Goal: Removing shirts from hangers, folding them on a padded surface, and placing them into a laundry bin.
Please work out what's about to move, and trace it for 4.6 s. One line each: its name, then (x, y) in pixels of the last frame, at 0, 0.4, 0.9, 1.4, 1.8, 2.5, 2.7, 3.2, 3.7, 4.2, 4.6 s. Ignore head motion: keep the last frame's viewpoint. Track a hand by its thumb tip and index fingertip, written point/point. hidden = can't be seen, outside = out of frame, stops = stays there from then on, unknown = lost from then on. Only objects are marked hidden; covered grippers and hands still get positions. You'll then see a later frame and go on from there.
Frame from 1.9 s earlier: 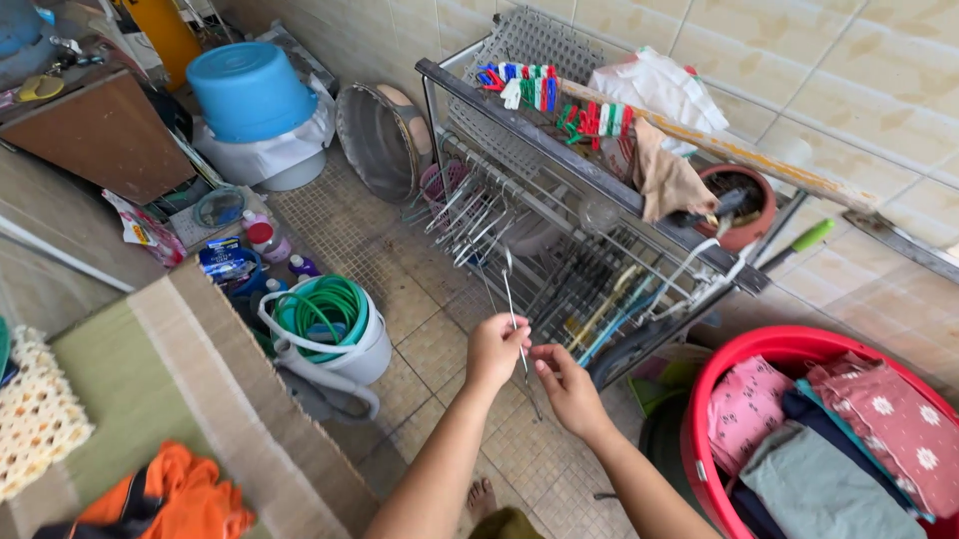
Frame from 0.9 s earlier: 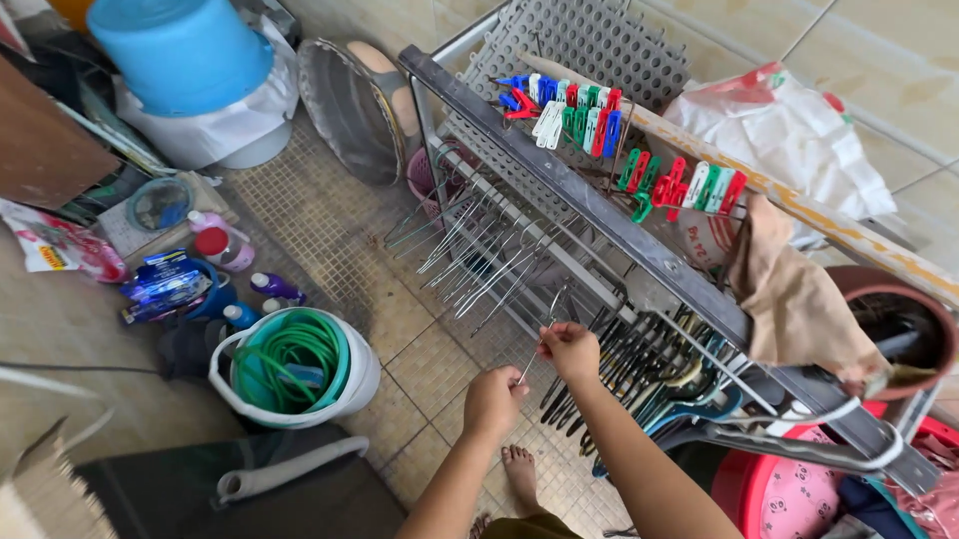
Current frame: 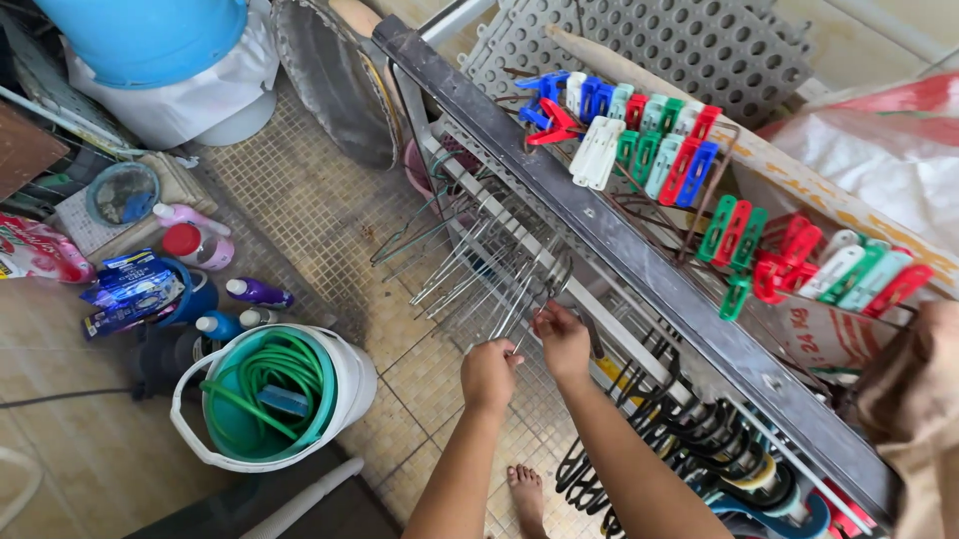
silver wire hanger: (518, 311) (498, 278) hidden hidden hidden hidden hidden hidden hidden hidden hidden
left hand: (519, 362)/(515, 356) (476, 321)/(476, 315) (479, 342)/(472, 319) (441, 398)/(428, 368) outside outside outside outside outside outside unknown
right hand: (540, 319)/(548, 304) (511, 294)/(519, 269) (506, 298)/(527, 277) (481, 367)/(490, 318) outside/(395, 519) outside outside outside outside outside outside

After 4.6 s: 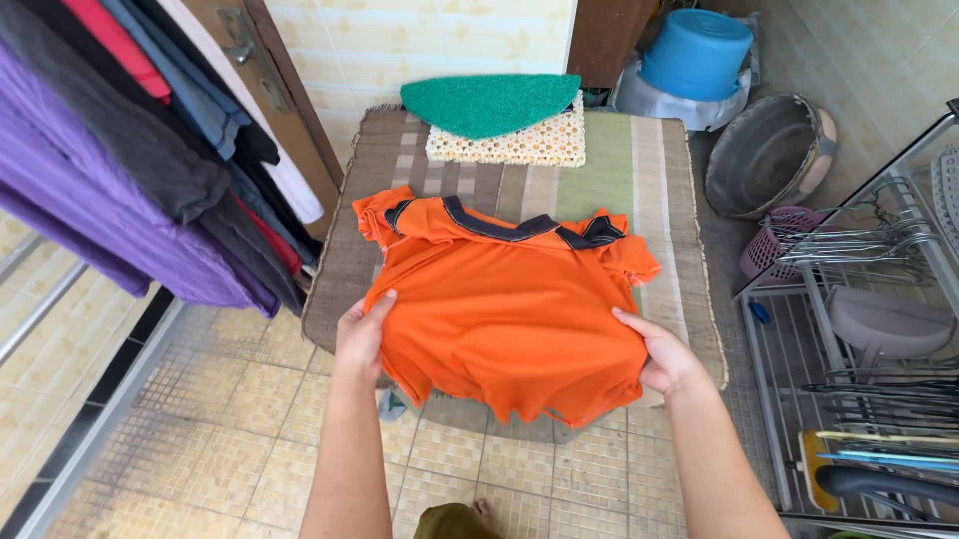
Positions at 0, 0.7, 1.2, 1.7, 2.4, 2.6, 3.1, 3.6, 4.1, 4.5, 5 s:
orange shirt with dark collar: (509, 311) (502, 395) outside outside outside outside outside outside (427, 535) (438, 530) (469, 502)
left hand: (399, 288)/(395, 288) (331, 412)/(347, 404) (242, 509)/(257, 500) outside outside outside outside outside outside outside (336, 508)/(346, 487)
right hand: (611, 308)/(599, 313) (645, 418)/(637, 403) outside outside outside outside outside outside outside outside (565, 514)/(574, 512)

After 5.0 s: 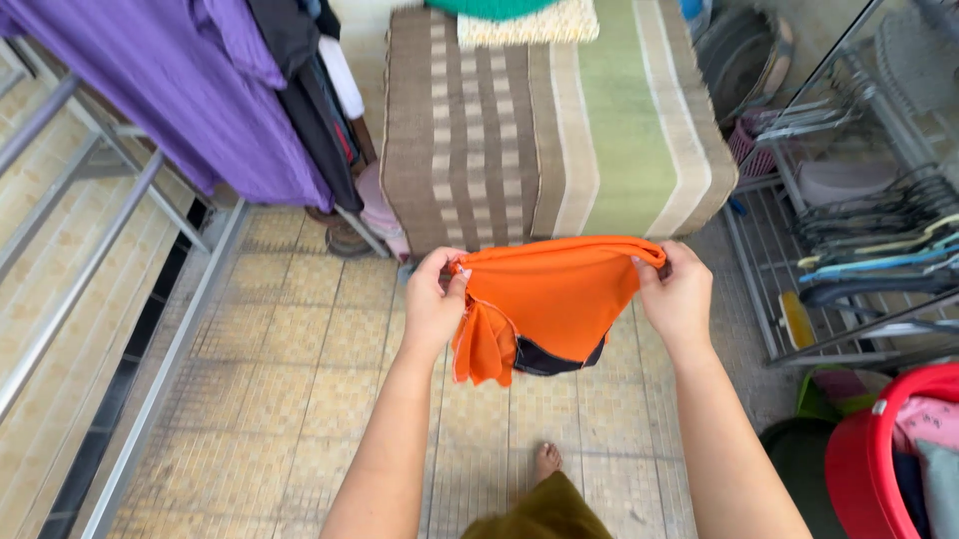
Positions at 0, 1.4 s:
orange shirt with dark collar: (547, 299) outside
left hand: (463, 275)/(469, 257) outside
right hand: (637, 260)/(645, 256) outside

